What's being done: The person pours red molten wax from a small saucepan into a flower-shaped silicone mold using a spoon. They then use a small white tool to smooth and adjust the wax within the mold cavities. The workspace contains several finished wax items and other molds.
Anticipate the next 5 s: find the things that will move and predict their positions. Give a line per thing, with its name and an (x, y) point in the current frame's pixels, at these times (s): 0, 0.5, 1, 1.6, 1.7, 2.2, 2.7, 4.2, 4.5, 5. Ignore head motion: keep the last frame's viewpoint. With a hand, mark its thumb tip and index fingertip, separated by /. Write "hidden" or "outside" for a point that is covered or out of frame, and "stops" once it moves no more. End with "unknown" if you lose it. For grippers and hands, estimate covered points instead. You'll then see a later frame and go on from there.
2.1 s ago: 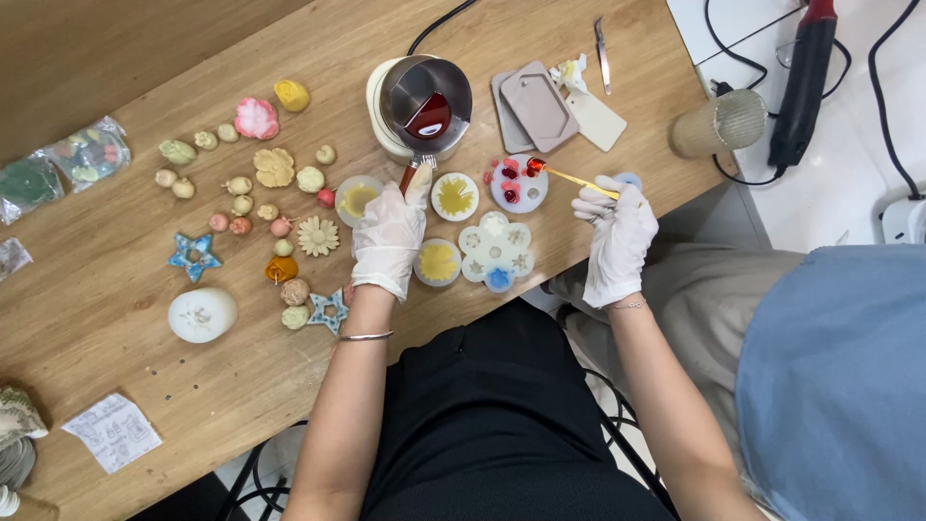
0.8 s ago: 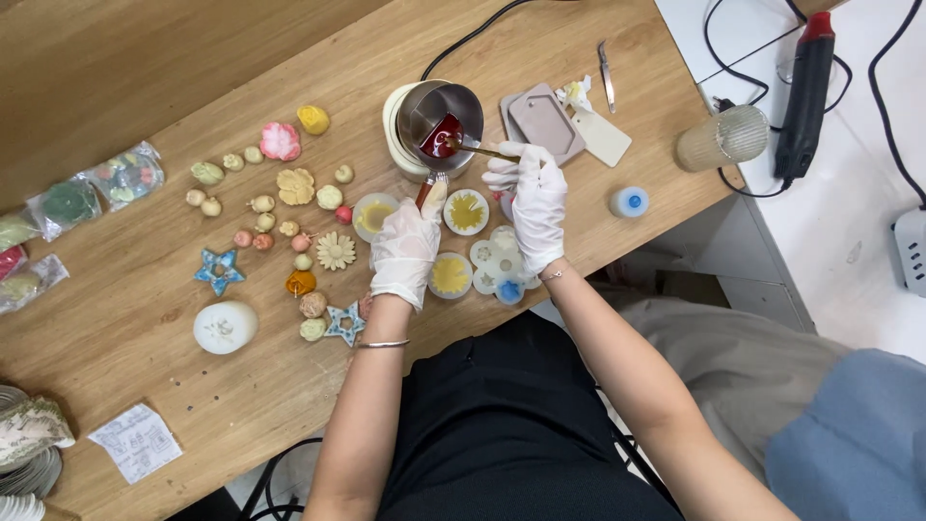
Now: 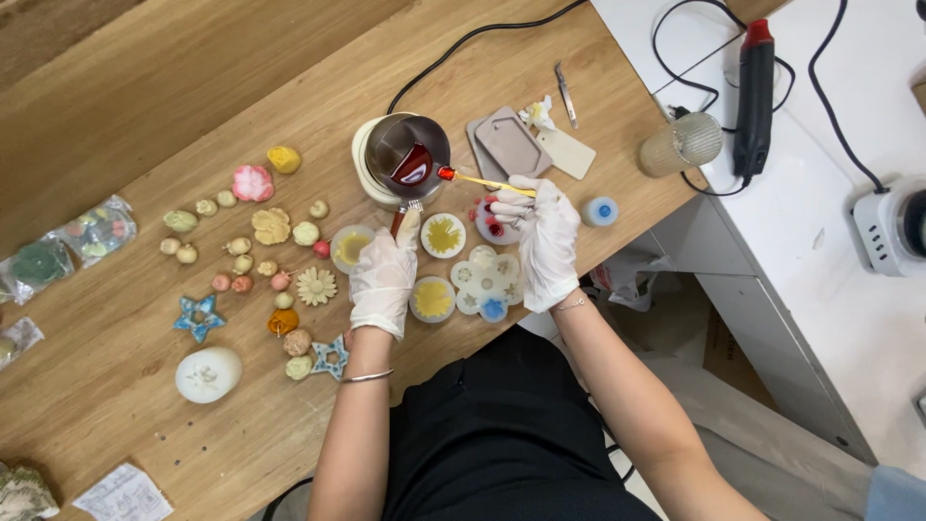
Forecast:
long-handled gold spoon: (488, 182) (557, 207) (531, 215) (450, 173) (448, 172) (460, 175) (548, 210) (451, 177) (449, 174) (482, 182)
right hand: (549, 181)/(517, 181) (611, 209)/(584, 208) (543, 235)/(540, 221) (500, 171)/(474, 172) (496, 169)/(473, 170) (519, 172)/(492, 172) (606, 214)/(579, 211) (495, 175)/(472, 175) (500, 170)/(472, 171) (544, 183)/(513, 181)

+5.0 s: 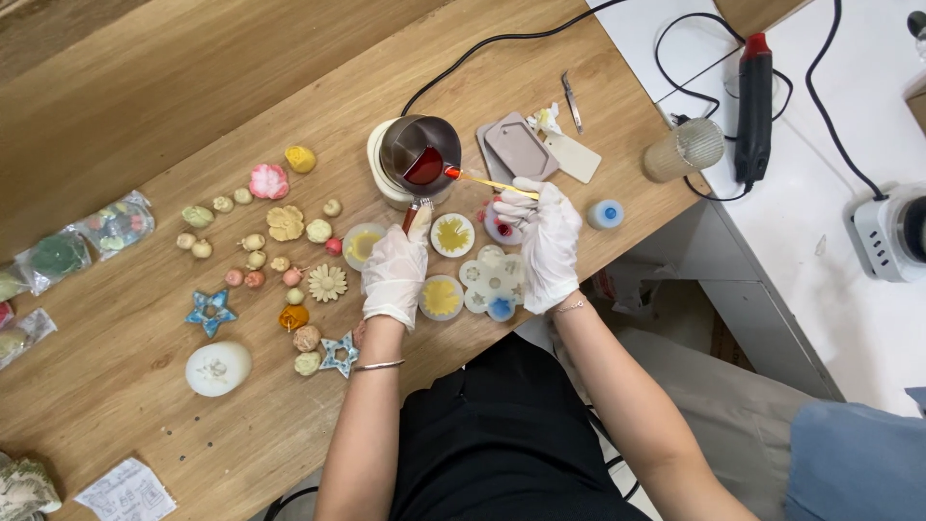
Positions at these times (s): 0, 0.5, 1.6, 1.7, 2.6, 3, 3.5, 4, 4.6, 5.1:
long-handled gold spoon: (492, 184) (560, 213) (459, 179) (457, 178) (531, 199) (555, 215) (543, 224) (468, 185) (457, 182) (499, 186)
right hand: (553, 185)/(522, 183) (615, 218)/(587, 217) (505, 178)/(482, 179) (500, 175)/(479, 177) (587, 203)/(559, 200) (605, 219)/(581, 217) (551, 244)/(550, 229) (516, 192)/(492, 189) (509, 178)/(484, 180) (556, 186)/(529, 185)

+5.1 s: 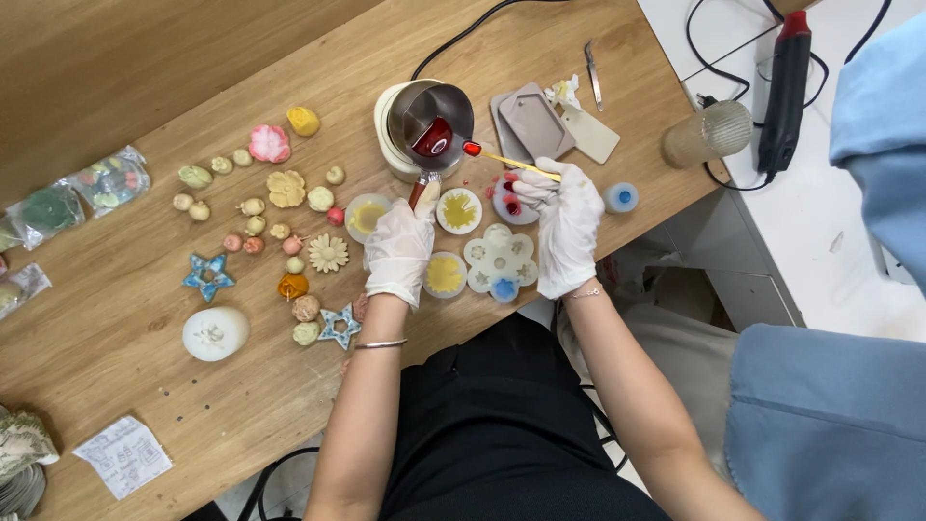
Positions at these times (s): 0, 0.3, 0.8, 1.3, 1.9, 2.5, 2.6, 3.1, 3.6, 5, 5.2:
small steel saucepan with wooden handle: (430, 126) (426, 125) (429, 126) (428, 127) (432, 128) (430, 126) (430, 126) (429, 124) (429, 128) (406, 123) (413, 127)
long-handled gold spoon: (512, 162) (558, 185) (566, 195) (553, 201) (468, 149) (487, 150) (497, 152) (571, 187) (569, 197) (454, 130) (476, 120)
right hand: (573, 165)/(544, 163) (617, 191)/(590, 187) (619, 201)/(594, 199) (564, 225)/(558, 210) (523, 150)/(498, 151) (546, 150)/(518, 149) (556, 154)/(529, 153) (629, 195)/(602, 190) (616, 206)/(594, 202) (511, 111)/(482, 119) (536, 105)/(505, 112)

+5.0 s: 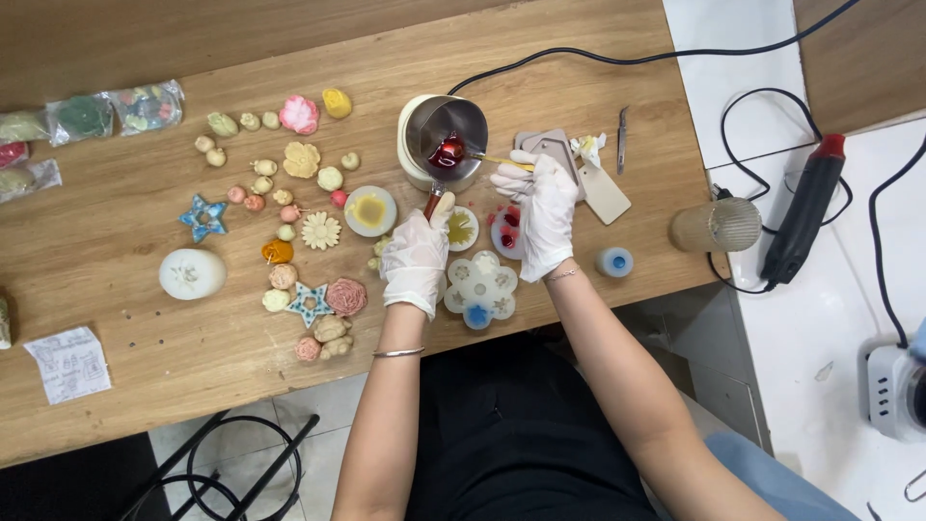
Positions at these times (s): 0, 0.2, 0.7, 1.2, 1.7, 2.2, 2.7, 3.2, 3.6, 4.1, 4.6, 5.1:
small steel saucepan with wooden handle: (446, 140) (451, 146) (462, 149) (464, 149) (458, 142) (462, 147) stops
long-handled gold spoon: (489, 159) (512, 156) (588, 224) (581, 254) (565, 240) (498, 174) (498, 178) (556, 213) (581, 248) (561, 253) (505, 189) (495, 178)
right hand: (548, 157)/(519, 156) (573, 158)/(542, 155) (650, 243)/(620, 234) (629, 269)/(605, 260) (579, 264)/(577, 252) (545, 182)/(521, 177) (553, 185)/(527, 179) (617, 229)/(588, 219) (634, 266)/(610, 257) (564, 279)/(567, 262) (552, 200)/(529, 192) (551, 184)/(526, 180)

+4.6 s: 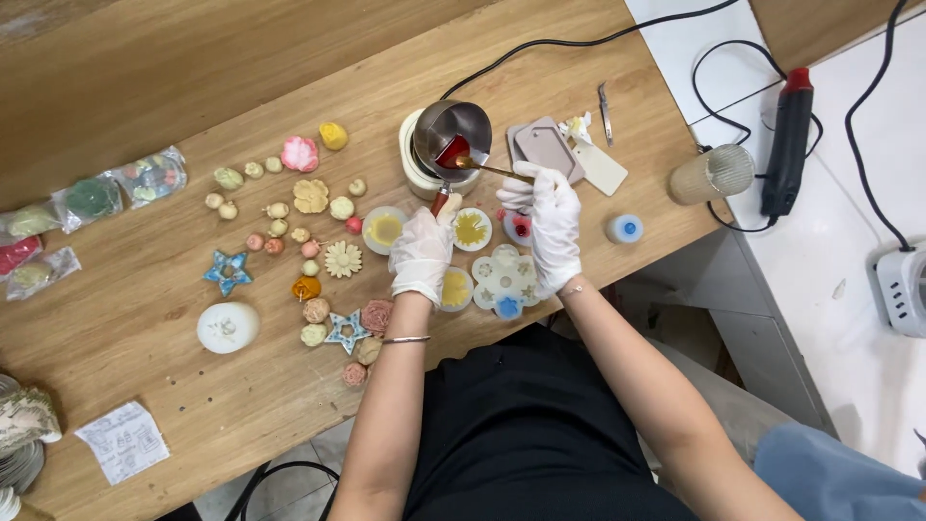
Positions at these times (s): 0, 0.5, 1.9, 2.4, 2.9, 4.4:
long-handled gold spoon: (496, 171) (485, 165) (570, 215) (546, 171) (492, 160) (573, 212)
right hand: (543, 172)/(519, 170) (539, 159)/(514, 161) (586, 234)/(585, 222) (605, 184)/(577, 176) (542, 158)/(518, 159) (598, 223)/(591, 216)

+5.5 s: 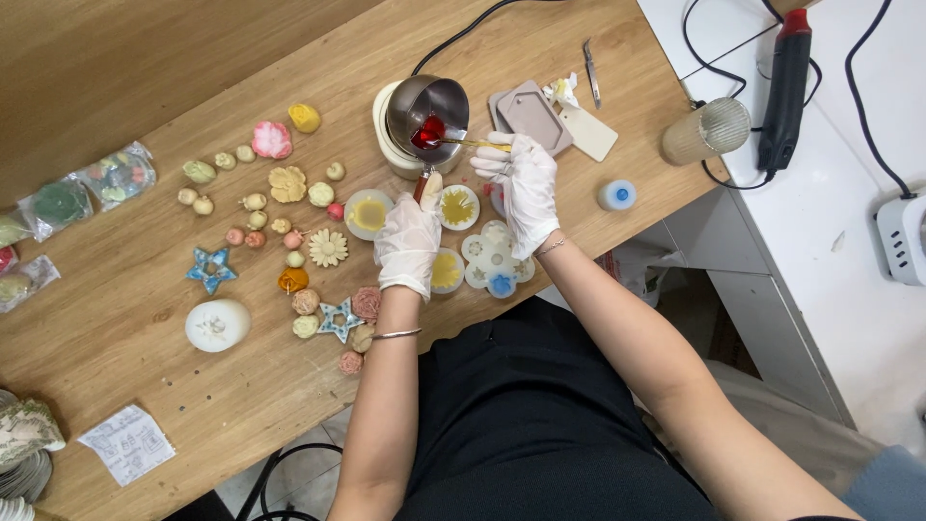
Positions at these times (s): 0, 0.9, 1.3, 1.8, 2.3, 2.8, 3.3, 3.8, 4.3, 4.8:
long-handled gold spoon: (470, 142) (552, 172) (571, 187) (563, 188) (481, 137) (471, 140) (495, 142) (577, 182) (567, 190) (564, 190)
left hand: (436, 178)/(417, 210) (433, 181)/(416, 209) (436, 189)/(418, 204) (429, 203)/(414, 201) (437, 180)/(418, 210) stops
right hand: (522, 135)/(495, 137) (614, 176)/(586, 174) (623, 190)/(599, 188) (580, 206)/(576, 194) (531, 137)/(506, 136) (526, 135)/(499, 137) (558, 139)/(528, 138) (636, 183)/(609, 182) (601, 200)/(588, 193) (584, 211)/(579, 197)

